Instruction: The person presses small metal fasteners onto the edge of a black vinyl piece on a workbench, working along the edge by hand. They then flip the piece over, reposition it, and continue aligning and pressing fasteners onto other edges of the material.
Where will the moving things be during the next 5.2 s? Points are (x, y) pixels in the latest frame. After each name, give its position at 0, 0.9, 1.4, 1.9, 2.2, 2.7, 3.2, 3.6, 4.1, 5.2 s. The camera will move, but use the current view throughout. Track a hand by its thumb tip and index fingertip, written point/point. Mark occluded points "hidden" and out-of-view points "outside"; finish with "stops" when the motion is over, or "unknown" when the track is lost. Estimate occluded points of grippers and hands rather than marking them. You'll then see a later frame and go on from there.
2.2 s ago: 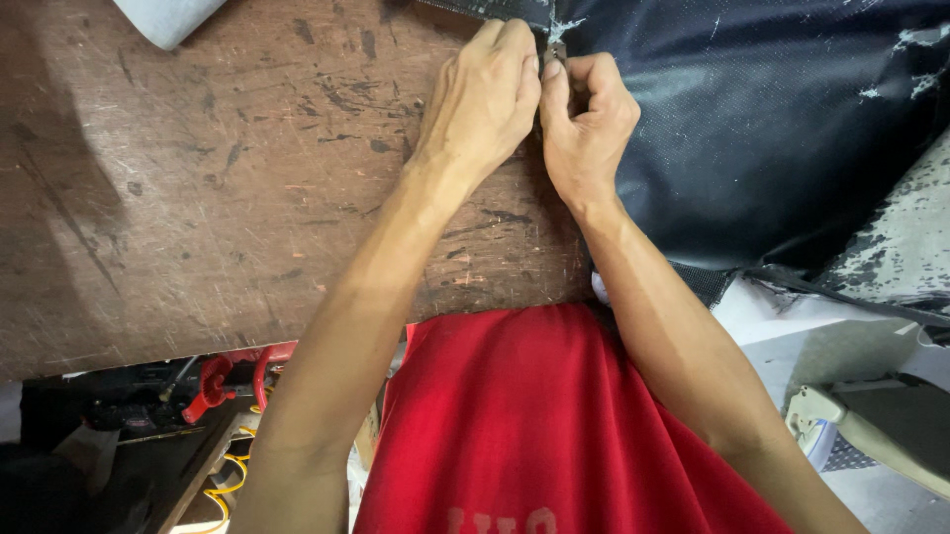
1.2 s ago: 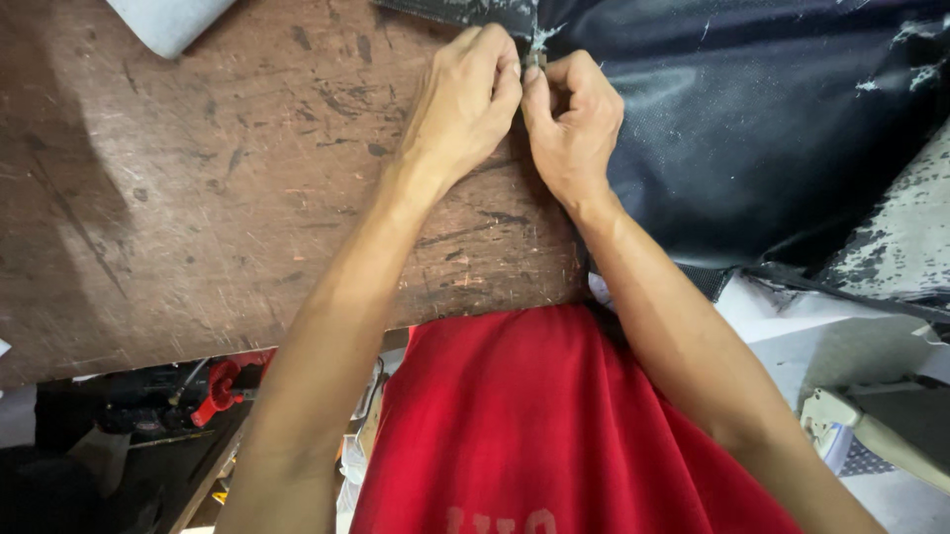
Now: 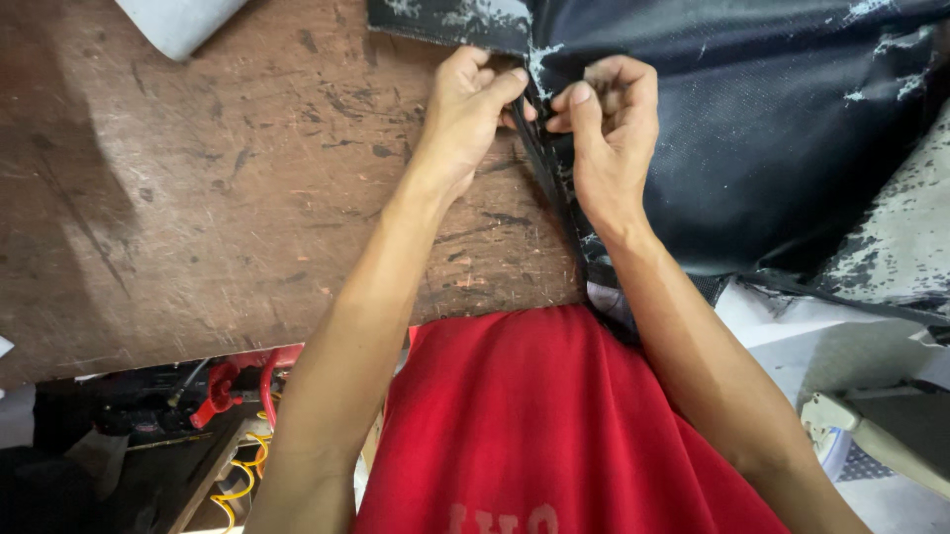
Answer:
worn black vinyl cover with white backing: (742, 148) (681, 124) (568, 83) (480, 52) (437, 37) (443, 162) (515, 192) (497, 178) (478, 169) (471, 195)
small metal razor blade: (583, 88) hidden hidden hidden hidden hidden (812, 53) (784, 72) (755, 87) (734, 100)
left hand: (526, 66)/(527, 55) outside unknown
right hand: (581, 79)/(594, 65) (557, 33)/outside (396, 190)/(383, 120) (657, 220)/(654, 171) (844, 131)/(835, 109) (820, 25)/(789, 34) (813, 55)/(796, 67) (772, 73)/(767, 69) (755, 88)/(750, 77) (741, 111)/(741, 108)

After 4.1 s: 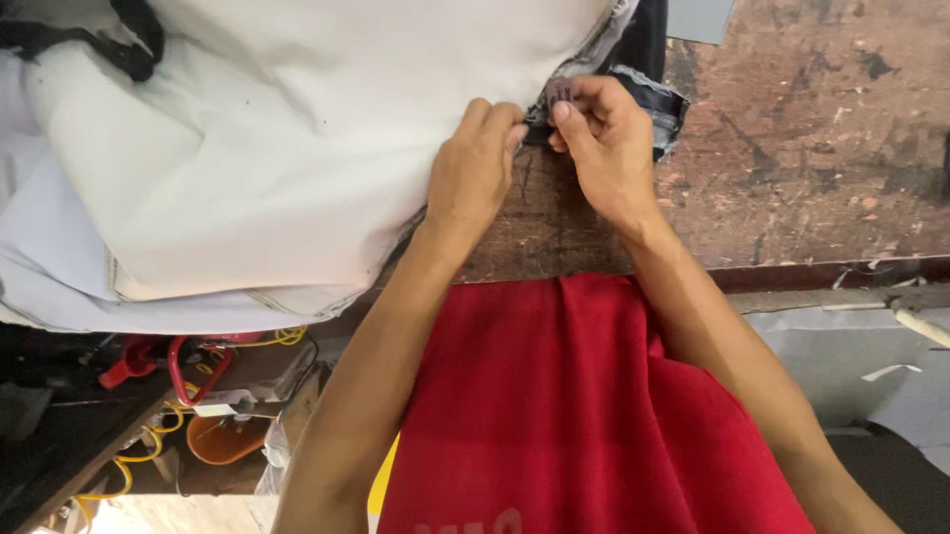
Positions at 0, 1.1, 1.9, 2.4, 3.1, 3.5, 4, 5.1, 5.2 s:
worn black vinyl cover with white backing: (275, 148) (276, 174) (277, 183) (280, 180) (283, 177) (276, 151) (254, 114) stops
small metal razor blade: (560, 93) (553, 106) (552, 109) (547, 116) (549, 120) (542, 131) (546, 139) (546, 130) (543, 130)
left hand: (523, 128)/(516, 116) (520, 118)/(531, 130) (524, 120)/(535, 128) (522, 122)/(533, 129) (529, 123)/(522, 130) (519, 126)/(516, 136) (524, 127)/(524, 137) stops
right hand: (556, 94)/(557, 84) (557, 118)/(562, 115) (556, 121)/(561, 122) (551, 126)/(556, 128) (553, 131)/(556, 138) (541, 140)/(540, 148) (541, 145)/(538, 153) (541, 136)/(539, 146) (540, 136)/(539, 146)

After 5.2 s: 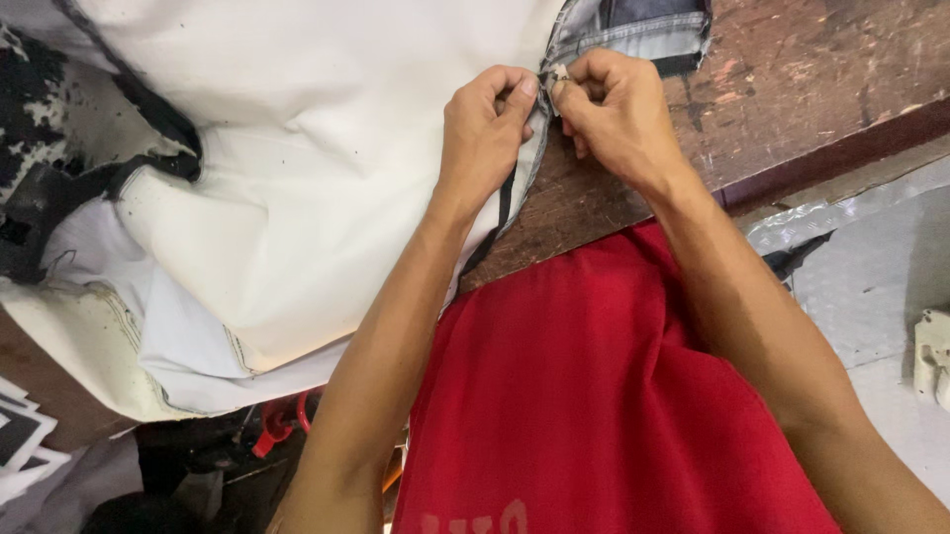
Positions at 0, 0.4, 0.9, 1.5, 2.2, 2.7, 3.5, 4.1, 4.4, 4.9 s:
small metal razor blade: (557, 76) (559, 84) (608, 51) (563, 86) (548, 80) (596, 59) (546, 83) (531, 87) (530, 87) (554, 85)
left hand: (535, 78)/(540, 90) (538, 88)/(539, 91) (540, 87)/(535, 75) (528, 87)/(524, 83) (525, 90)/(524, 86) (534, 93)/(518, 100) (513, 88)/(508, 94) (513, 93)/(512, 103) (514, 93)/(512, 101) (500, 91)/(505, 102)
right hand: (556, 82)/(559, 94) (567, 87)/(569, 99) (607, 58)/(607, 73) (568, 94)/(582, 99) (554, 88)/(564, 87) (599, 68)/(596, 77) (551, 91)/(558, 84) (534, 90)/(549, 90) (534, 93)/(548, 97) (556, 96)/(562, 103)

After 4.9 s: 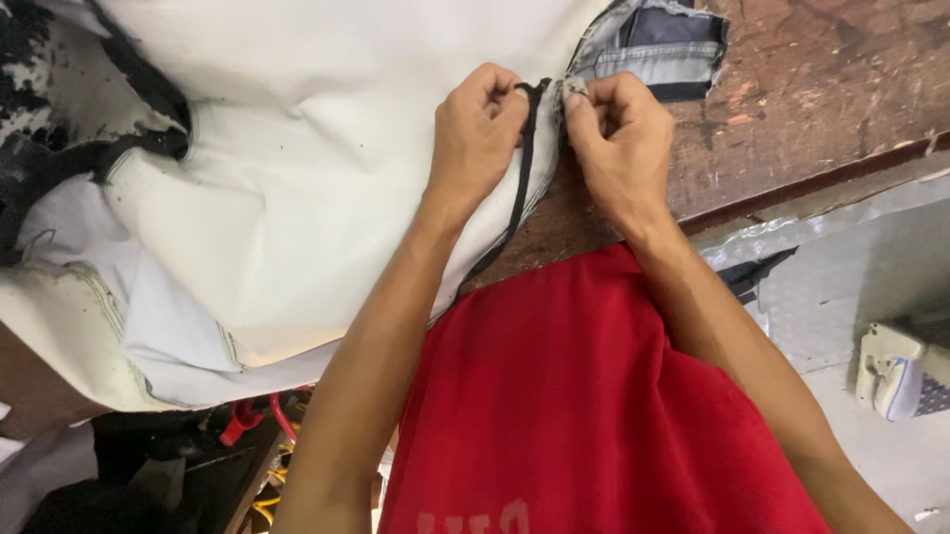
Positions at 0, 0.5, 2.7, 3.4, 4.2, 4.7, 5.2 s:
worn black vinyl cover with white backing: (282, 171) (277, 168) (280, 200) (387, 164) (407, 162) (413, 146) (393, 155)
small metal razor blade: (574, 88) (598, 80) hidden hidden outside outside outside
narrow black trim strip: (522, 185) (478, 147) hidden outside outside outside outside
left hand: (520, 89)/(523, 101) (446, 73)/(469, 90) (368, 358)/(353, 338) outside outside outside outside
right hand: (575, 100)/(580, 107) (601, 86)/(598, 85) outside outside outside outside outside

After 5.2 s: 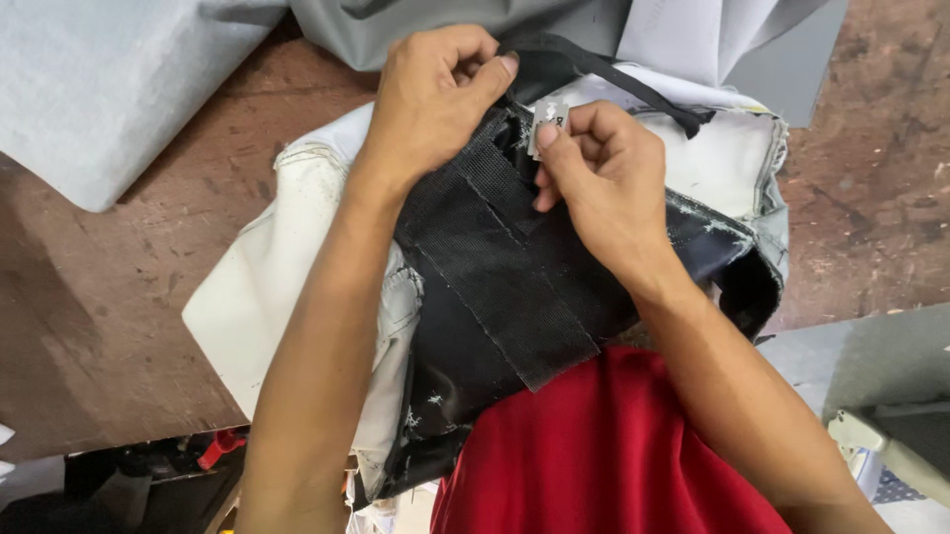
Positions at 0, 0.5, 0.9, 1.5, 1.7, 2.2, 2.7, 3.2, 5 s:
worn black vinyl cover with white backing: (468, 267) (466, 267) (466, 266) (465, 261) (461, 259) (458, 252) (475, 272) (475, 272) (679, 126)
small metal razor blade: (549, 122) (530, 112) (526, 114) (523, 93) (565, 85) (511, 102) (600, 177) (594, 141) hidden
narrow black trim strip: (594, 64) (568, 47) (561, 39) (534, 21) (508, 9) outside (332, 95) (91, 250) outside
left hand: (509, 60)/(493, 76) (508, 53)/(495, 76) (504, 44)/(499, 73) (471, 15)/(482, 34) outside/(458, 18) outside/(452, 8) outside (134, 245)/(104, 230) (452, 438)/(372, 350)
right hand: (549, 127)/(555, 143) (527, 113)/(543, 147) (521, 111)/(543, 146) (522, 97)/(543, 128) (560, 92)/(559, 115) (514, 105)/(525, 117) (600, 186)/(596, 189) (594, 148)/(591, 160) outside

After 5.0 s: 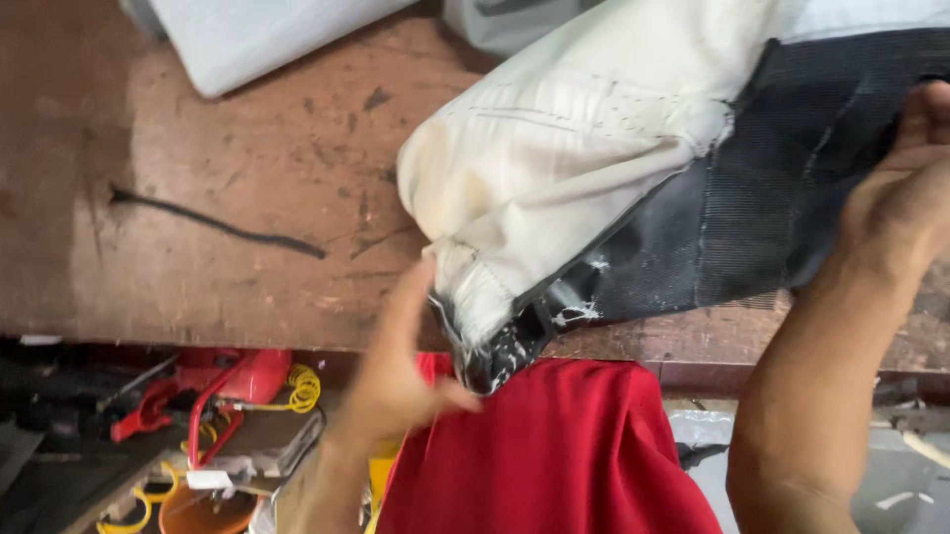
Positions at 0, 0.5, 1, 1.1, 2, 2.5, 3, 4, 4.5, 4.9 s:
worn black vinyl cover with white backing: (683, 163) (535, 103) (530, 4) (592, 87) (561, 245) (600, 124) outside (643, 104) (594, 86) (604, 54)
small metal razor blade: hidden hidden hidden hidden hidden hidden hidden (606, 135) (603, 132) (609, 97)
left hand: (459, 361)/(415, 264) (281, 120)/(242, 95) (130, 125)/(93, 102) (236, 213)/(225, 193) (530, 68)/(496, 50) unknown

